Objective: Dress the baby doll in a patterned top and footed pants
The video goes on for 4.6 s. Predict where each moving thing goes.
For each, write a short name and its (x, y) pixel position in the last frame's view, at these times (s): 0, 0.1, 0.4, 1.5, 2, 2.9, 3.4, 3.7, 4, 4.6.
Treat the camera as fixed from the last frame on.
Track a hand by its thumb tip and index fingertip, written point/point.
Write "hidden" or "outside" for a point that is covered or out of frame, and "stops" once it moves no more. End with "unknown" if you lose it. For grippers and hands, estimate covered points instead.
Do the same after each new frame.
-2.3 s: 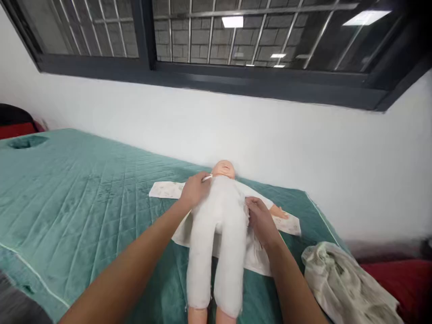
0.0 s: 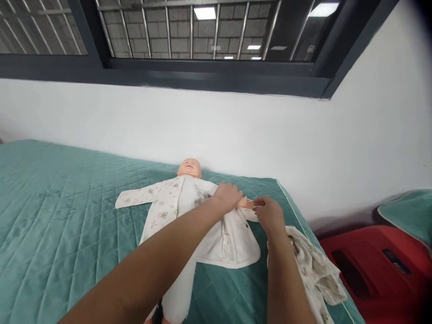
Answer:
baby doll with white cloth body: (184, 221) (183, 215) (180, 216) (180, 214) (176, 226) stops
white patterned baby top: (186, 205) (185, 204) (182, 204) (187, 206) (189, 209) (176, 208) (167, 210) (173, 210) (171, 211) (168, 207)
left hand: (234, 200)/(237, 198) (231, 199)/(235, 197) (225, 197)/(229, 196) (228, 202)/(225, 200) (193, 184)/(197, 182) (180, 172)/(184, 169) (141, 240)/(148, 230) (144, 245)/(150, 238) (136, 242)/(143, 241) (147, 228)/(152, 226)
right hand: (259, 210)/(252, 204) (254, 210)/(249, 206) (239, 209)/(244, 213) (256, 182)/(237, 188) (193, 205)/(195, 187) (186, 206)/(181, 198) (182, 213)/(182, 200) (196, 248)/(203, 233) (201, 248)/(204, 245) (188, 233)/(185, 225)

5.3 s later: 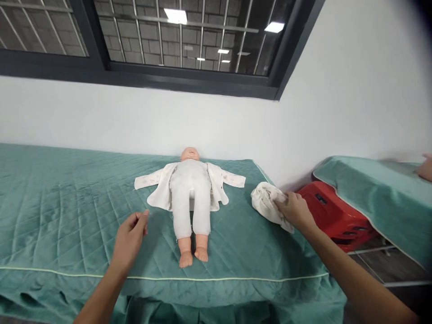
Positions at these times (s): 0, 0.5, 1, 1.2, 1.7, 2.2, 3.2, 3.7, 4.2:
white patterned baby pants: (269, 202) (272, 203) (184, 286) (158, 257) (181, 294) (158, 270) (179, 227) (194, 235) (184, 243)
left hand: (149, 211)/(146, 229) (163, 227)/(163, 236) (203, 237)/(219, 226) unknown
right hand: (274, 200)/(281, 196) (282, 185)/(284, 187) (262, 182)/(230, 147) (282, 176)/(255, 179) unknown

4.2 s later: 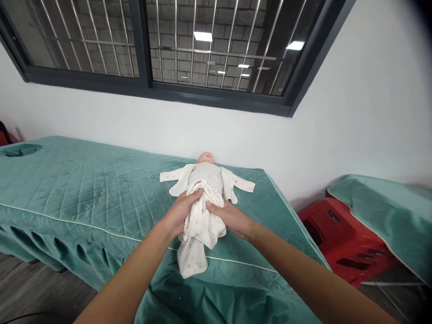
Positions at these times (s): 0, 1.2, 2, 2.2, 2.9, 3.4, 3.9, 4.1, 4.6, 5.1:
white patterned baby pants: (200, 223) (203, 248) (210, 212) (210, 207) (202, 208) (202, 204) (203, 204) (202, 206) (199, 209) (206, 209)
left hand: (206, 190)/(211, 190) (217, 225)/(213, 224) (215, 203)/(220, 195) (216, 196)/(219, 191) (199, 186)/(197, 190) (197, 191)/(197, 193) (200, 198)/(201, 188) (199, 195)/(200, 189) (195, 188)/(195, 187) (207, 193)/(207, 190)
right hand: (210, 200)/(202, 202) (217, 226)/(214, 222) unknown

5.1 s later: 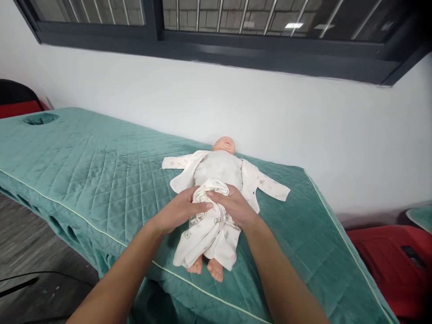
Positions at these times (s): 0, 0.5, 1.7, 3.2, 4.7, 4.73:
white patterned baby pants: (208, 227) (204, 244) (202, 251) (209, 217) (207, 224) (207, 224)
left hand: (212, 204)/(214, 196) (194, 224)/(204, 216) (185, 264)/(185, 254) (212, 176)/(214, 178) (184, 176)/(179, 175) (185, 177)/(180, 176)
right hand: (207, 192)/(200, 188) (196, 219)/(201, 214) (207, 222)/(203, 220) (224, 183)/(221, 186) (252, 194)/(257, 198) (252, 195)/(257, 200)

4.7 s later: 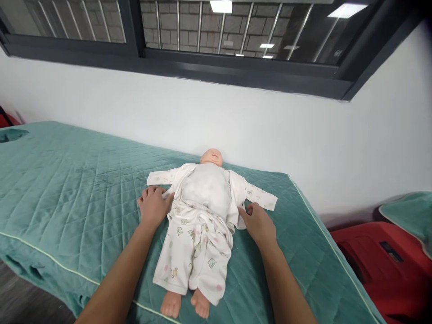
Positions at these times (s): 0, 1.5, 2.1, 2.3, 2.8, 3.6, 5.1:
left hand: (171, 193)/(166, 192) (176, 200)/(178, 200) (177, 198)/(179, 200) (182, 204)/(183, 203) (182, 202)/(180, 204) (184, 194)/(185, 195) (186, 209)/(191, 204)
right hand: (240, 207)/(246, 211) (231, 225)/(227, 225) (230, 224)/(227, 226) (224, 229)/(224, 227) (222, 230)/(223, 228) (224, 209)/(227, 212) (223, 220)/(223, 215)

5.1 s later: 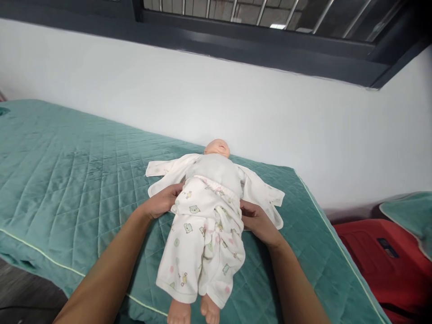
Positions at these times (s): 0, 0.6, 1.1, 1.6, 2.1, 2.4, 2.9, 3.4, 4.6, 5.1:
baby doll with white cloth body: (211, 187) (212, 186) (212, 186) (213, 187) (214, 187) (216, 182) (218, 182) (217, 176) stops
left hand: (193, 204)/(197, 199) (192, 205)/(196, 206) (192, 205)/(197, 205) (191, 196)/(194, 195) (193, 197)/(198, 195) (202, 192)/(199, 191) (194, 189)/(196, 189) (190, 178)/(189, 175) (197, 172)/(194, 175) (191, 182)/(193, 180)
right hand: (232, 217)/(231, 211) (231, 215)/(226, 214) (232, 212)/(230, 215) (237, 203)/(238, 210) (236, 202)/(234, 204) (237, 201)/(230, 200) (235, 199)/(233, 196) (239, 190)/(241, 190) (239, 179)/(242, 180) (237, 194)/(239, 193)

